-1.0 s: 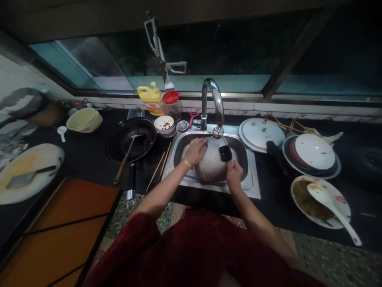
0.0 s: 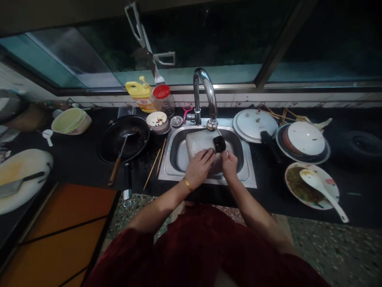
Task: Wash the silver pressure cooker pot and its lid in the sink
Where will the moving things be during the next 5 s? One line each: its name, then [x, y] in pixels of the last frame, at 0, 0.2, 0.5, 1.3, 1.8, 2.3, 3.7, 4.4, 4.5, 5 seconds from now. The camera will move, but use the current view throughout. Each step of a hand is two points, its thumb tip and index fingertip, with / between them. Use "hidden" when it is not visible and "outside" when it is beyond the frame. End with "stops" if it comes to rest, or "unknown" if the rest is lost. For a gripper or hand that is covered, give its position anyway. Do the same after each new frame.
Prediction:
silver pressure cooker pot: [203, 148] [205, 154] [209, 152] [218, 149] [220, 148] hidden [209, 146] [209, 153] [210, 147] [216, 144]
steel wool scrubber: [195, 147] [194, 148] [193, 149] hidden hidden hidden hidden hidden hidden [212, 139]
left hand: [209, 160]/[214, 150] [196, 136]/[200, 133] [196, 153]/[196, 144] [199, 146]/[201, 144] [206, 142]/[211, 133] [209, 141]/[214, 137] [185, 119]/[186, 117] [212, 134]/[212, 132] [216, 147]/[218, 139] [215, 143]/[217, 134]
right hand: [222, 150]/[222, 159] [222, 150]/[222, 159] [226, 150]/[224, 156] [239, 150]/[241, 155] [239, 148]/[239, 151] unknown

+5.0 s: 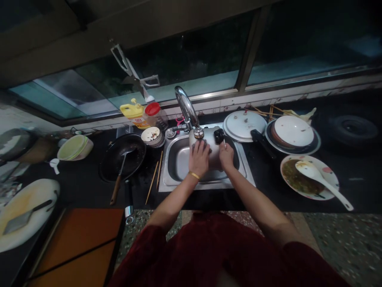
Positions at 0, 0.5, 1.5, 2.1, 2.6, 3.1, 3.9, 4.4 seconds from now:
silver pressure cooker pot: [207, 149] [205, 149] [207, 148] [203, 142] [206, 141] [204, 139] [198, 148] hidden
left hand: [205, 148]/[207, 140] [203, 151]/[205, 143] [204, 150]/[205, 140] [205, 155]/[205, 146] [200, 141]/[202, 133] [201, 146]/[204, 138] [198, 138]/[200, 132] [197, 149]/[198, 141]
right hand: [221, 143]/[220, 149] [218, 145]/[216, 150] [219, 141]/[216, 146] [217, 142]/[214, 145] [213, 143]/[212, 143] [208, 140]/[207, 142] [203, 147]/[204, 143] unknown

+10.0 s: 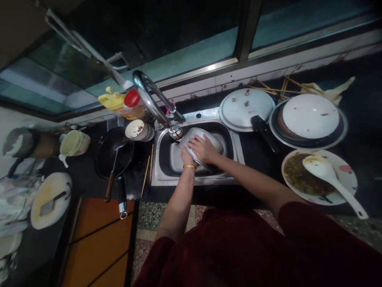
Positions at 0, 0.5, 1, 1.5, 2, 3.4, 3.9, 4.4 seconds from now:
right hand: [193, 146]/[188, 141] [203, 142]/[201, 133] [196, 133]/[193, 129] [203, 134]/[199, 128] [200, 133]/[194, 131] [191, 147]/[185, 142] [184, 130]/[186, 130] [202, 141]/[195, 134]

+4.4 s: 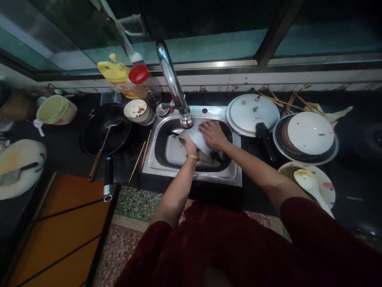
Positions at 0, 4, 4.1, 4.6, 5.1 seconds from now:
silver pressure cooker pot: [202, 141] hidden [185, 139] stops
steel wool scrubber: [204, 128] [202, 141] [202, 142] [201, 137] [199, 144]
right hand: [205, 137]/[199, 129] [200, 138]/[200, 136] [200, 139]/[199, 138] stops

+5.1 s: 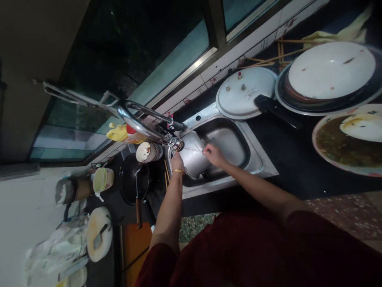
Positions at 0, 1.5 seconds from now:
right hand: [203, 148]/[204, 150] [198, 148]/[197, 139]

